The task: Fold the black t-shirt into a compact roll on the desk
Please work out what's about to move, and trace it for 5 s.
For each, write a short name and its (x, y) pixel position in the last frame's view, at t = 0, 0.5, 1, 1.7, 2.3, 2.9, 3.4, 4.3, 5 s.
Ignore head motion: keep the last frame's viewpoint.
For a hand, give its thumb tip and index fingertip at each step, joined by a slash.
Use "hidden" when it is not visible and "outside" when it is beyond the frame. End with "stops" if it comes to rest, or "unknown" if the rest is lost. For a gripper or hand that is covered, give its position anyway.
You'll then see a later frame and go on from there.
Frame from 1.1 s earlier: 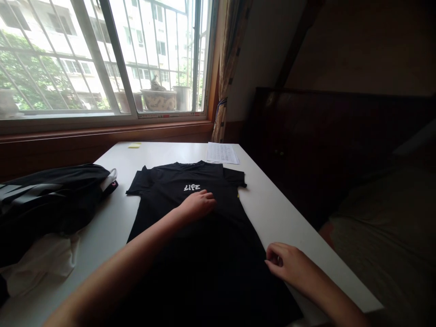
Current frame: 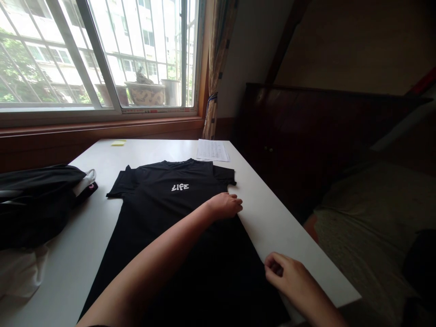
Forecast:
black t-shirt with white lettering: (180, 227) (183, 225) (183, 225) (183, 227) (185, 229) stops
left hand: (237, 211)/(234, 212) (248, 234)/(249, 235) (251, 232)/(247, 232) (231, 228)/(237, 220) (190, 219)/(190, 220) (187, 222)/(184, 226) (183, 227)/(181, 230) (179, 242)/(192, 225) (126, 289)/(144, 290)
right hand: (268, 270)/(267, 273) (271, 269)/(272, 273) (280, 288)/(277, 289) (278, 267)/(277, 271) (227, 202)/(226, 202) (231, 196)/(231, 198) (231, 195)/(231, 198) (232, 194)/(235, 196) (232, 190)/(233, 191)

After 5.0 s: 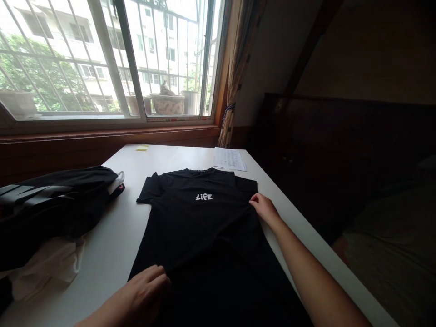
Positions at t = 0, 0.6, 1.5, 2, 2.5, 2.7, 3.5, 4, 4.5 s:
left hand: (153, 290)/(169, 294) (149, 218)/(153, 210) (153, 222)/(155, 223) (147, 222)/(149, 224) (145, 210)/(150, 198) (142, 202)/(146, 202) (156, 193)/(159, 186) (178, 200)/(176, 189) (178, 200)/(177, 189)
right hand: (251, 202)/(252, 202) (186, 220)/(187, 217) (176, 214)/(177, 214) (177, 216)/(178, 217) (156, 248)/(155, 227) (152, 249)/(151, 226) (222, 222)/(227, 208) (246, 223)/(250, 211) (219, 201)/(224, 192)

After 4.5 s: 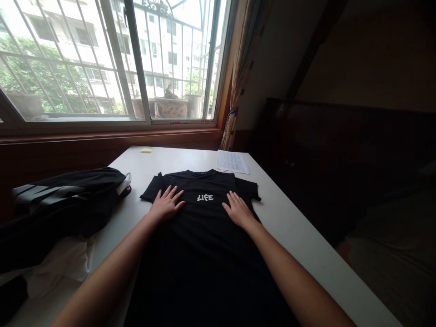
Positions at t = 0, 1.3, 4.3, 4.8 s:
left hand: (185, 202)/(183, 191) (197, 223)/(201, 218) (173, 240)/(185, 236) (193, 206)/(191, 194)
right hand: (224, 203)/(229, 194) (257, 218)/(257, 206) (256, 249)/(248, 243) (226, 231)/(232, 215)

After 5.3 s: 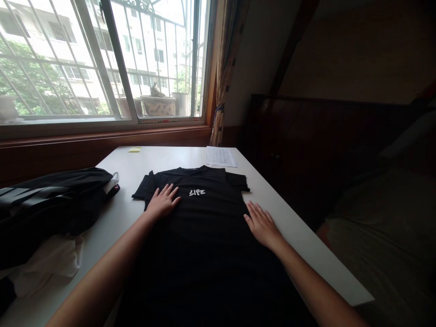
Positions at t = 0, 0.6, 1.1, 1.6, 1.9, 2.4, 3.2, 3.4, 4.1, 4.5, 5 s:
left hand: (180, 198)/(178, 188) (177, 194)/(175, 184) (175, 192)/(171, 182) (173, 187)/(170, 179) (173, 184)/(169, 176) (169, 183)/(165, 175) (155, 201)/(161, 192) (155, 199)/(161, 192) (156, 197)/(160, 188) stops
right hand: (246, 216)/(247, 204) (249, 200)/(251, 193) (219, 194)/(224, 186) (223, 190)/(227, 183) (223, 186)/(227, 179) (224, 186)/(228, 179) (228, 194)/(228, 183) (188, 218)/(185, 203) outside/(113, 325) (184, 253)/(180, 227) (149, 313)/(141, 270)

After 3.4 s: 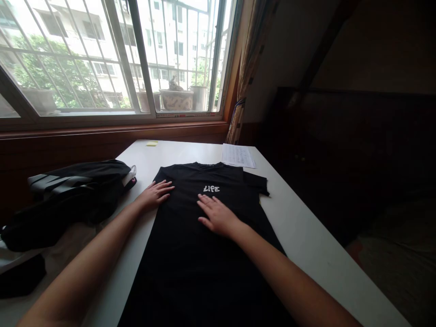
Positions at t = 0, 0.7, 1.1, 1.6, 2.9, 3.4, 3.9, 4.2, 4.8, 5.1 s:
right hand: (201, 220)/(198, 202) outside/(124, 323) (197, 258)/(193, 229) (158, 317)/(153, 269) outside (144, 314)/(140, 269) unknown

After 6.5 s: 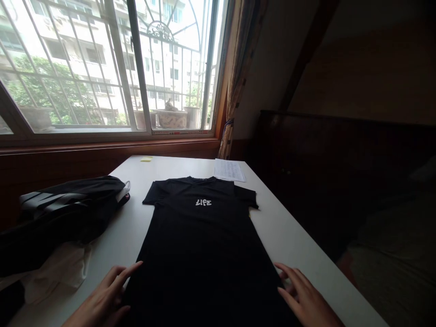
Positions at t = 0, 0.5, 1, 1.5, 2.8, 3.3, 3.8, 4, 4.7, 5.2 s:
black t-shirt with white lettering: (203, 244) (199, 260) (193, 280) (190, 277) (194, 271) stops

